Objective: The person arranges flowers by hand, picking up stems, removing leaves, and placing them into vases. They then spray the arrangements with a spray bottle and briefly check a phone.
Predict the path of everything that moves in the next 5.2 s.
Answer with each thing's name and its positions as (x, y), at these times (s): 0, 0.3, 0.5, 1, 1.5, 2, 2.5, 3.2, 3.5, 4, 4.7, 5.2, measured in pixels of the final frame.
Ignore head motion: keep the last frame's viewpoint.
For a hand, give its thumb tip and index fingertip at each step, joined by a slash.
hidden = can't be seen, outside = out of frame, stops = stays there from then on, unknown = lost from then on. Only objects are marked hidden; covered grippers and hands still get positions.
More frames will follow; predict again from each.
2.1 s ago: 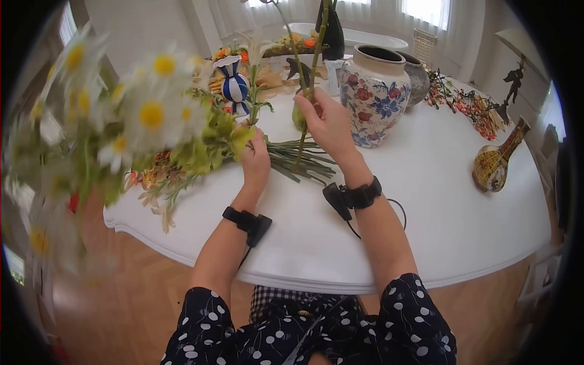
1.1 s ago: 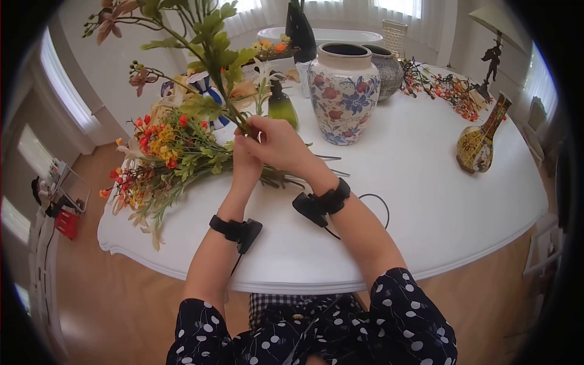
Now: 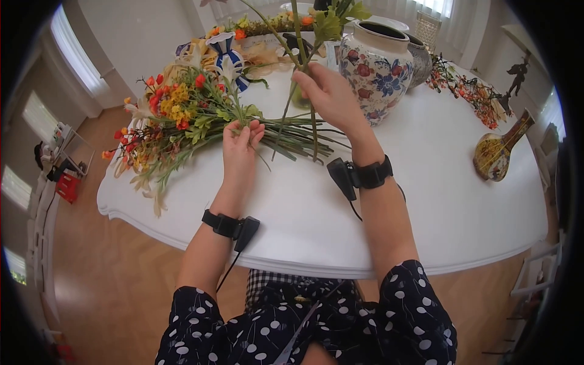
pink orchid stem: (287, 32) (259, 41) (255, 34) (229, 35) (269, 31) (270, 19) outside outside outside outside outside outside
white daisy stem: (330, 23) (305, 26) (306, 23) (299, 11) (139, 40) (189, 11) (144, 37) (146, 61) (147, 66) (141, 71) (148, 59) (155, 46)
left hand: (246, 126)/(244, 120) (247, 132)/(234, 126) (244, 129)/(221, 115) (271, 117)/(274, 117) (248, 112)/(256, 118) (252, 116)/(257, 120) (252, 111)/(259, 118) (254, 121)/(261, 129) (255, 123)/(261, 129) (254, 122)/(262, 127) (255, 123)/(260, 128) (264, 129)/(264, 120)
right hand: (296, 74)/(303, 82) (284, 89)/(294, 96) (281, 90)/(291, 97) (276, 96)/(281, 100) (281, 95)/(277, 100) (281, 102)/(276, 107) (361, 21)/(352, 13) (385, 4)/(386, 3) (375, 23)/(380, 27) (373, 22)/(377, 26) (322, 41)/(324, 28) (213, 93)/(215, 81)

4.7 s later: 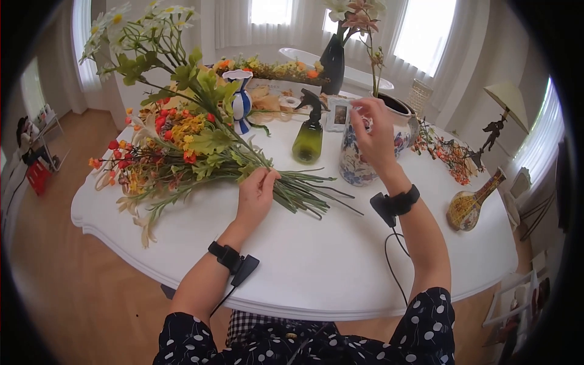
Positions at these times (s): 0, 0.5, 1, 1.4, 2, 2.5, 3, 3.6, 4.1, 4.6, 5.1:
white daisy stem: (187, 78) (215, 70) (511, 47) (462, 51) (436, 84) (426, 91) stops
small white lily sprig: hidden hidden hidden hidden (253, 155) (253, 155) (259, 159) (292, 129) (284, 151) (282, 156) (282, 156)
yellow flower stem: (205, 141) (205, 141) (205, 141) (205, 141) (205, 141) (205, 141) (205, 141) (205, 141) (205, 141) (212, 155) (222, 153)
left hand: (272, 174)/(276, 179) (281, 182)/(282, 172) (281, 179)/(284, 177) (280, 179)/(283, 177) (277, 176)/(281, 174) (262, 168)/(256, 175) (275, 178)/(271, 184) (270, 177)/(269, 181) (251, 164)/(250, 163) (258, 163)/(256, 160) (268, 168)/(265, 165)
right hand: (354, 113)/(358, 102) (262, 143)/(265, 130) (489, 46)/(482, 35) (433, 67)/(429, 67) (398, 103)/(405, 108) (376, 127)/(380, 120) (272, 174)/(280, 177) (309, 148)/(312, 148) (319, 149)/(320, 148) (290, 163)/(291, 159) (280, 178)/(282, 168)

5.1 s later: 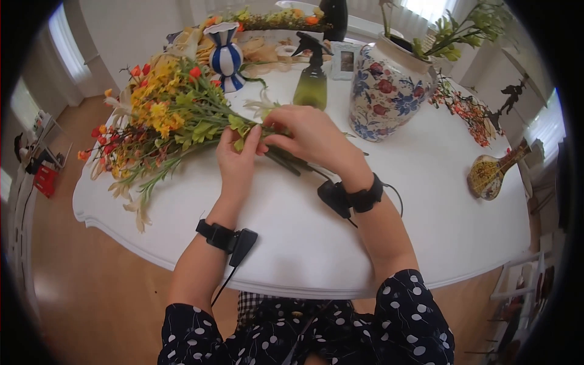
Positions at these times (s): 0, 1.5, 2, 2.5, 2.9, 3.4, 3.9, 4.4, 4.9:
yellow flower stem: (196, 119) hidden outside stops
red and orange blossom branch: (153, 87) (153, 87) (153, 87) (153, 87) (153, 87) (150, 106) (137, 104) (126, 77) outside

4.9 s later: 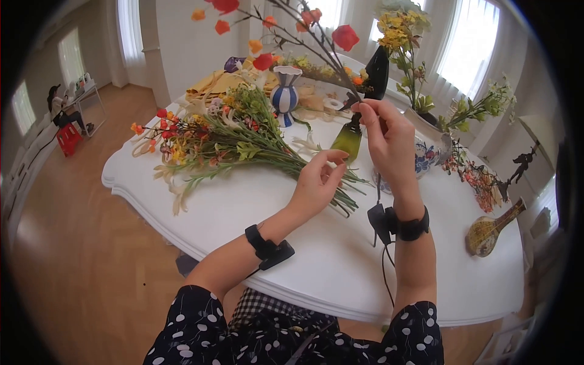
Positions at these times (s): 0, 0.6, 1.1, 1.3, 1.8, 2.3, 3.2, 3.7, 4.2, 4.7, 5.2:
red and orange blossom branch: (310, 41) (542, 163) hidden hidden (559, 180) (553, 172) (550, 155) (541, 156) (558, 185) (556, 186) (550, 178)
left hand: (343, 168)/(345, 157) (333, 177)/(335, 174) (323, 181)/(326, 180) (322, 181)/(324, 179) (321, 180)/(323, 179) (321, 180)/(323, 178) (321, 181)/(323, 180) stops
right hand: (363, 111)/(360, 109) (529, 155)/(524, 146) unknown

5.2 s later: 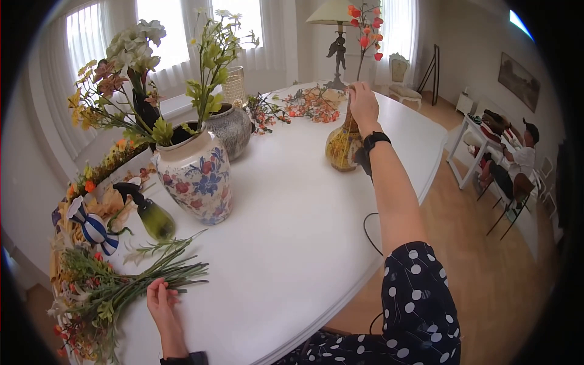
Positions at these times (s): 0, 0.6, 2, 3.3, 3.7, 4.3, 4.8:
red and orange blossom branch: (365, 36) (373, 48) (382, 40) stops
left hand: (160, 285)/(162, 280) (160, 283)/(162, 279) (150, 286)/(152, 282) (120, 294)/(123, 287) (122, 299)/(129, 297) (121, 300)/(129, 298) (118, 301)/(131, 298)
right hand: (351, 90)/(353, 86) (345, 88)/(348, 86) (222, 176)/(221, 169) (145, 280)/(146, 276) (143, 276)/(143, 271) (128, 271)/(126, 271) (147, 302)/(146, 297)

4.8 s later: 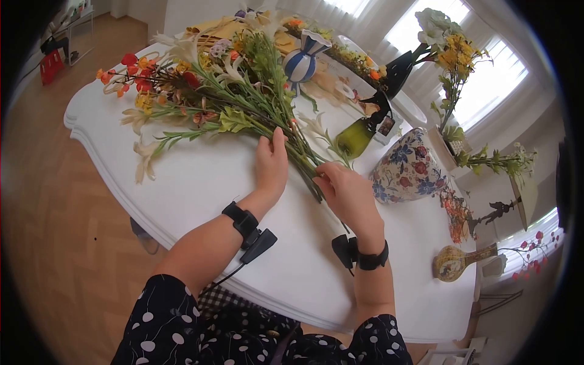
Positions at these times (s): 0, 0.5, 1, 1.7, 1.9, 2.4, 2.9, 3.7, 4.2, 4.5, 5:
blue flower stem with leaves: (268, 68) (268, 68) (285, 63) (413, 46) (399, 62) (412, 67) (470, 82) (531, 195) (551, 255) (553, 242) (540, 247)
left hand: (275, 130)/(283, 144) (271, 132)/(280, 147) (271, 132)/(280, 147) (270, 132)/(275, 145) (275, 128)/(277, 145) (265, 131)/(273, 149) (269, 135)/(274, 148) (267, 134)/(271, 147) (266, 132)/(268, 143) stops
right hand: (321, 177)/(323, 173) (307, 152)/(312, 150) (371, 121)/(374, 120) (460, 159)/(459, 157) (456, 172)/(453, 170) (451, 183)/(446, 180) (468, 192)/(462, 187) (498, 224)/(495, 214) (542, 250)/(541, 247) (538, 240)/(537, 239) (512, 241)/(512, 243)

